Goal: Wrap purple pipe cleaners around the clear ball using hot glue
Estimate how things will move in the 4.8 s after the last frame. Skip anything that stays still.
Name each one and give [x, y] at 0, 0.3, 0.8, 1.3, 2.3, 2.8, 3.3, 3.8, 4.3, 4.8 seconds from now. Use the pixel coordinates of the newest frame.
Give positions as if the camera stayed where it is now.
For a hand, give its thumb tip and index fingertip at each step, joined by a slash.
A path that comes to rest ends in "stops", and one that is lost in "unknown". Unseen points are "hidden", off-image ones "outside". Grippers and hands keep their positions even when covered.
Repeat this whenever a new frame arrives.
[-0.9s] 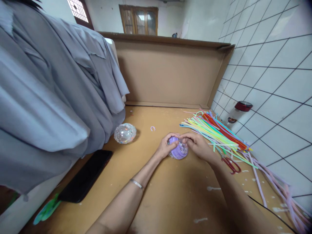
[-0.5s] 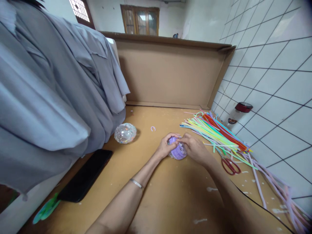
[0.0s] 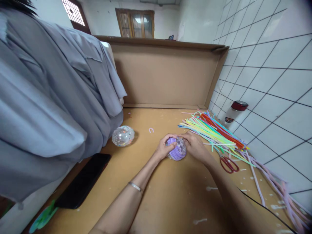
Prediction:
right hand: [185, 139]/[177, 137] [183, 142]/[174, 139] [184, 143]/[173, 142] [184, 143]/[173, 141] [183, 144]/[172, 141] [182, 144]/[172, 143] [183, 145]/[173, 142] [179, 148]/[177, 146] stops

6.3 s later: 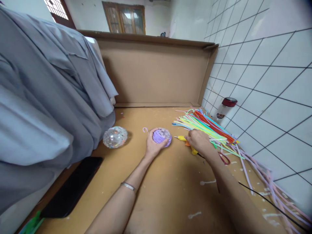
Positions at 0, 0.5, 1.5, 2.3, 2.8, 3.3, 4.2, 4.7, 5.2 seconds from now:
yellow hot glue gun: [186, 140] [186, 139] [183, 128] stops
left hand: [167, 140]/[159, 130] [167, 140]/[158, 130] [171, 144]/[164, 132] stops
right hand: [186, 137]/[188, 139] [186, 141]/[191, 141] [185, 134]/[189, 131] [184, 134]/[187, 133] stops

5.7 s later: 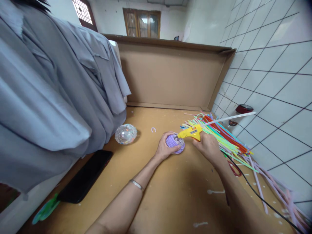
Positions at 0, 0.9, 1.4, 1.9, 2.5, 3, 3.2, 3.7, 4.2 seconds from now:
yellow hot glue gun: [192, 133] [193, 133] [195, 139] [197, 143] [204, 149] stops

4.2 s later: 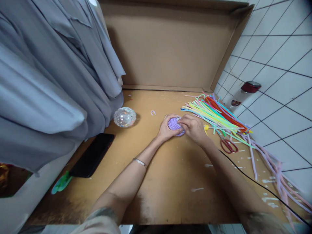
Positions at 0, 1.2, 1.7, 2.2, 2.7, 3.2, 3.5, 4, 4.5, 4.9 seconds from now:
right hand: [181, 123]/[176, 124] [181, 124]/[177, 124] [181, 123]/[177, 125] [181, 123]/[177, 124] [181, 123]/[177, 124] [184, 118]/[180, 118] [181, 120]/[177, 114] [181, 120]/[176, 118] stops

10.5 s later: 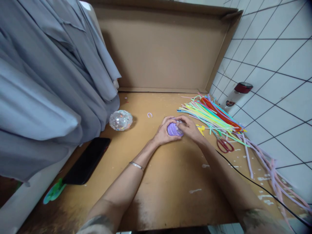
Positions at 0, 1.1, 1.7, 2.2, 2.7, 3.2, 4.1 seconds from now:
yellow hot glue gun: [200, 129] [193, 128] [196, 130] stops
long purple pipe cleaner: hidden hidden hidden hidden [253, 74] [218, 86] [221, 96]
left hand: [180, 138]/[177, 123] [178, 134]/[173, 121] [178, 135]/[174, 122] [179, 135]/[174, 122] [178, 134]/[174, 122] stops
right hand: [177, 124]/[174, 121] [197, 132]/[198, 130] [205, 111]/[204, 109] [219, 111]/[218, 110] [241, 86]/[240, 84] [198, 100]/[200, 98] [191, 115]/[189, 112]

